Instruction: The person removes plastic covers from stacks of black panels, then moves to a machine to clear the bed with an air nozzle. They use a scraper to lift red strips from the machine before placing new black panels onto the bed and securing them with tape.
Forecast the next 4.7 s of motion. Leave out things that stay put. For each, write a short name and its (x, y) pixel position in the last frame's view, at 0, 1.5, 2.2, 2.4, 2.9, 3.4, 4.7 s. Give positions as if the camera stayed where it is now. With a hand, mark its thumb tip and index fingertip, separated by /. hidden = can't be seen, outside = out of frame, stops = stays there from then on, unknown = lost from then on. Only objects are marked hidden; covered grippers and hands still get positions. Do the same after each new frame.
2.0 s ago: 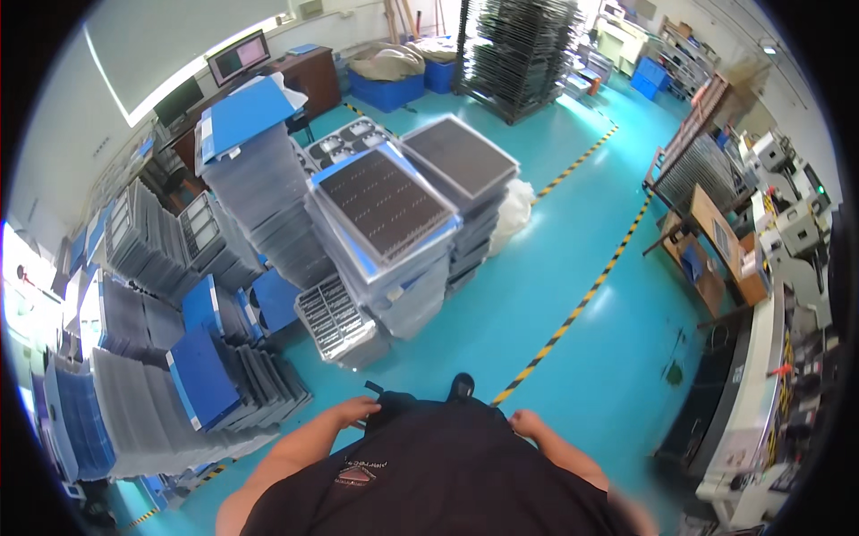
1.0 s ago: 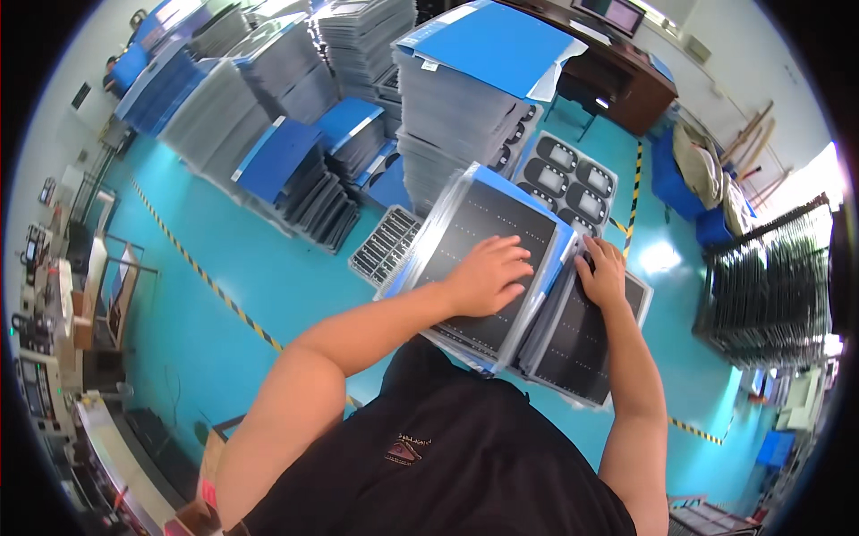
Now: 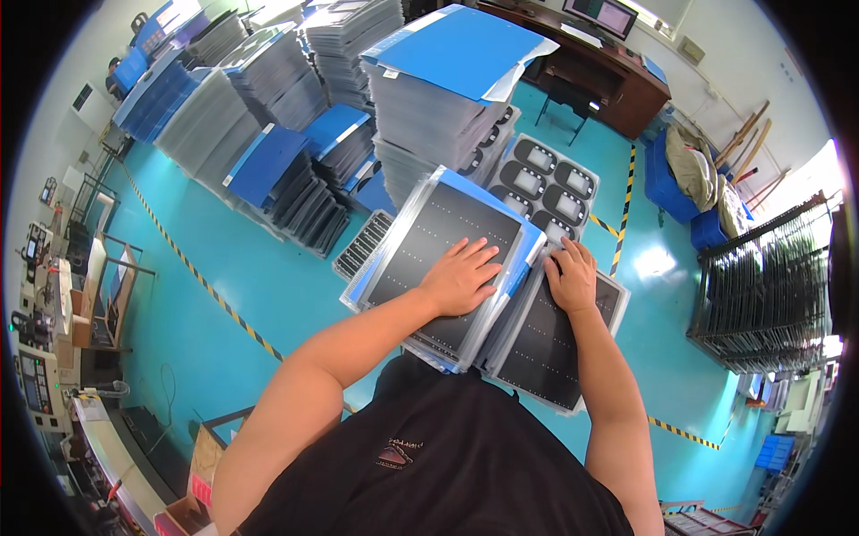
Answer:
black printed panel: (553, 335) (553, 335) (563, 339) (532, 272) (437, 263) stops
black printed panel: hidden hidden hidden (564, 330) (564, 330) (564, 330) (426, 216)
bunch of clear plastic film: hidden hidden hidden (559, 290) (565, 353) (567, 335) (571, 352)
left hand: (494, 289)/(498, 267) (534, 263)/(537, 247) (566, 242)/(567, 249) (504, 168)/(507, 177) (434, 169)/(428, 157) (448, 211)/(443, 183) (399, 147)/(412, 153)
right hand: (550, 261)/(554, 247) (557, 248)/(561, 248) (570, 265)/(577, 267) (553, 333)/(575, 343) (595, 269)/(607, 273) (552, 257)/(555, 253) (618, 384)/(636, 395)

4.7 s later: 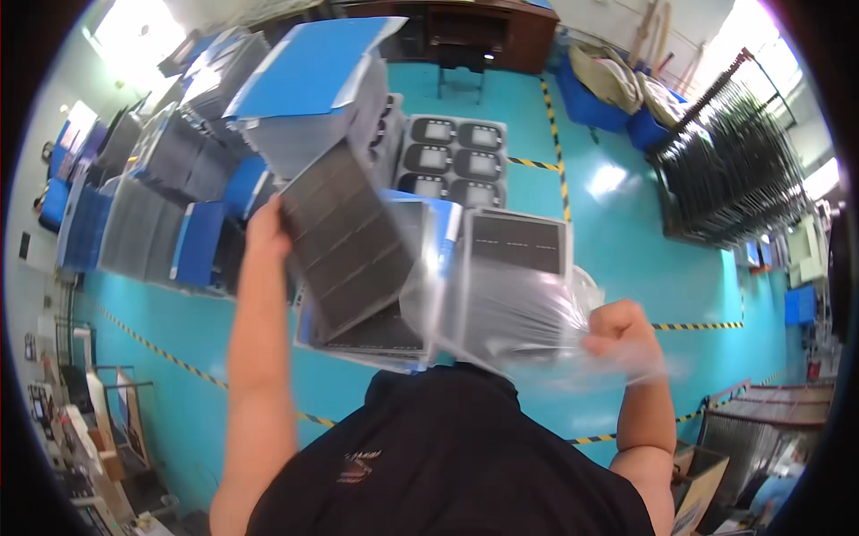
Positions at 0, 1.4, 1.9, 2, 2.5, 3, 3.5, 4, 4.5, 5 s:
black printed panel: (346, 241) (375, 277) (375, 277) (375, 277) (375, 277) (375, 277) (375, 277) hidden hidden hidden
black printed panel: (513, 281) (513, 281) (505, 318) (497, 324) (513, 312) (524, 323) (356, 258) (359, 288) stops
bunch of clear plastic film: (523, 319) (495, 287) (507, 302) (498, 304) (517, 309) (510, 320) (574, 331) (514, 304) stops
left hand: (302, 187)/(317, 186) (372, 235)/(356, 208) (475, 228)/(477, 229) (486, 220)/(492, 231) (483, 214)/(485, 220) (487, 231)/(474, 242) (301, 203)/(312, 203) (385, 244)/(362, 214) (384, 243)/(363, 215) unknown
right hand: (585, 333)/(611, 337) (476, 231)/(481, 226) (490, 228)/(499, 234) (499, 231)/(510, 240) (540, 265)/(563, 280) (511, 297)/(541, 304) (618, 275)/(641, 284) (489, 226)/(496, 213) stops

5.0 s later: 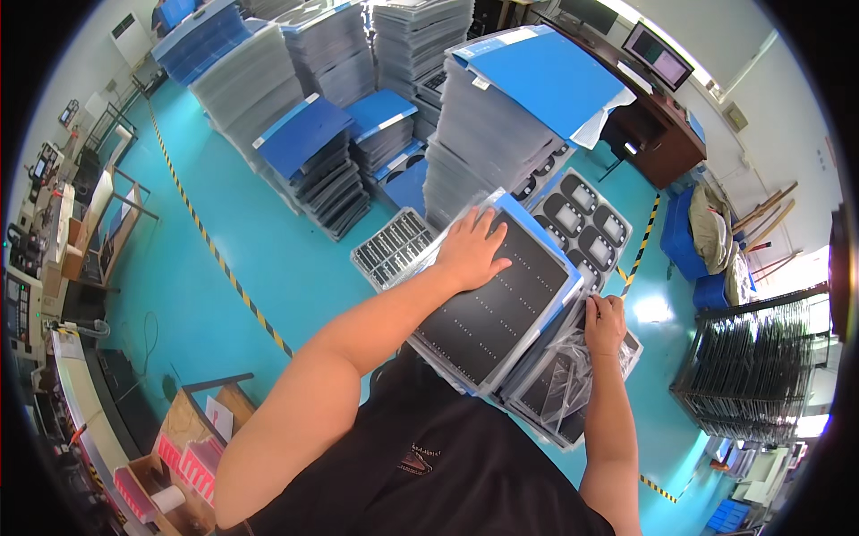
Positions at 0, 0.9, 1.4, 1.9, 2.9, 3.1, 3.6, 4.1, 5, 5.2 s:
black printed panel: (570, 375) (570, 375) (570, 375) (570, 330) (487, 299) (487, 299) (487, 299) (487, 299) (487, 299) hidden
black printed panel: hidden hidden hidden (564, 385) (564, 385) (564, 385) (564, 385) (564, 385) (456, 268) (473, 290)
bunch of clear plastic film: (569, 373) (565, 370) (565, 367) (598, 358) (572, 384) (578, 383) (579, 383) (572, 386) (616, 426) (577, 377)
right hand: (591, 300)/(596, 292) (589, 300)/(593, 297) (592, 294)/(596, 295) (604, 362)/(619, 382) (594, 301)/(599, 291) (597, 303)/(601, 294) (600, 303)/(605, 300) (597, 296)/(602, 297) (678, 405)/(674, 416) (608, 314)/(621, 306)

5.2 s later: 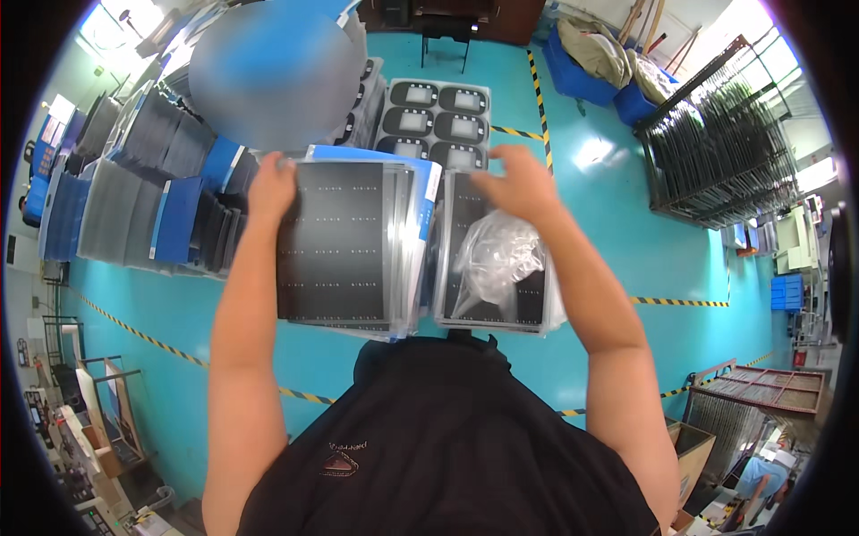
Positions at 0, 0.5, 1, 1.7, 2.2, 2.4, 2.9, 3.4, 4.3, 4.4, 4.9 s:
black printed panel: (497, 255) (497, 255) (497, 255) (496, 257) (351, 175) (324, 237) (354, 245) (354, 245) (354, 245) (354, 245) hidden
black printed panel: hidden hidden hidden hidden (499, 246) (499, 246) (499, 246) (499, 246) (320, 211) (328, 210) (352, 241)
bunch of clear plastic film: (497, 257) (485, 265) (486, 260) (483, 267) (510, 308) (588, 286) (494, 241) (492, 236) (590, 315) (599, 316) (506, 262)
left hand: (291, 164)/(285, 157) (335, 185)/(318, 160) (346, 188)/(330, 158) (456, 165)/(461, 169) (269, 144)/(284, 141) (259, 169)/(272, 169) (334, 185)/(318, 164) (339, 186)/(328, 160) (256, 163)/(269, 161) (257, 165)/(270, 164) (344, 186)/(324, 158)
right hand: (481, 177)/(496, 161) (451, 184)/(454, 169) (453, 183)/(456, 178) (472, 172)/(478, 168) (548, 338)/(552, 319) (575, 259)/(583, 248) (466, 179)/(461, 164) (461, 177)/(467, 174) (613, 268)/(634, 273) (621, 259)/(639, 265) (465, 182)/(469, 163)

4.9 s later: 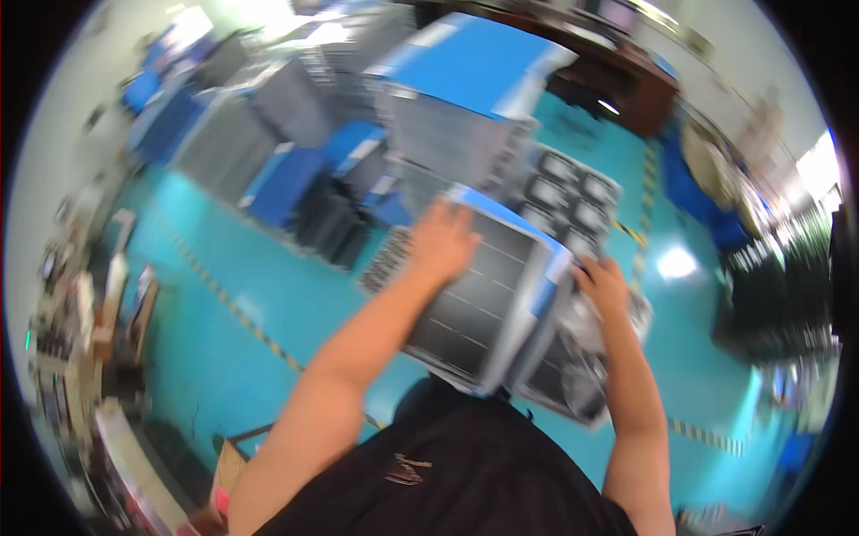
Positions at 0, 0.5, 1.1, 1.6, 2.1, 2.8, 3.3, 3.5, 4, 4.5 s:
black printed panel: (577, 355) (577, 355) (577, 355) (582, 338) (443, 278) (455, 291) stops
black printed panel: hidden hidden hidden hidden (581, 344) (581, 344) (581, 344) (581, 344) (591, 372) (624, 386)
bunch of clear plastic film: (585, 355) (591, 341) (590, 335) (603, 354) (607, 373) (593, 341) (588, 336) (588, 330) (603, 327) (624, 336)
left hand: (475, 237)/(465, 204) (476, 239)/(464, 209) (504, 245)/(506, 212) (578, 235)/(580, 244) (423, 184)/(418, 180) (461, 229)/(451, 196) (538, 256)/(542, 230) (564, 262)/(566, 239) (576, 230)/(586, 236) (614, 233)/(621, 238)
right hand: (577, 272)/(585, 255) (580, 267)/(586, 258) (580, 268)/(585, 269) (607, 291)/(615, 306) (613, 289)/(625, 275) (566, 272)/(570, 269) (569, 263)/(574, 262) (570, 265)/(573, 258) (587, 273)/(594, 264) (627, 270)/(631, 263)

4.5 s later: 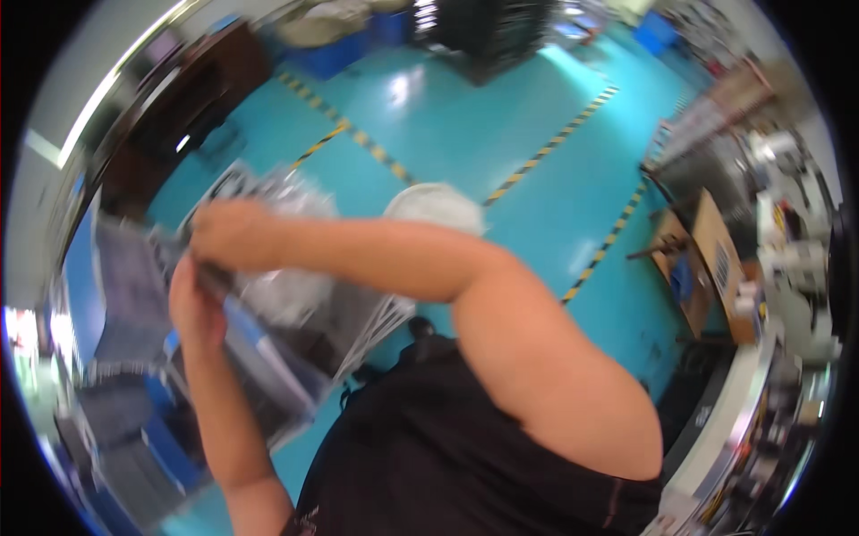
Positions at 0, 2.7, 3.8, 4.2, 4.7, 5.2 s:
left hand: (184, 257)/(199, 242) outside outside outside outside outside
right hand: (211, 258)/(209, 250) outside outside outside outside unknown

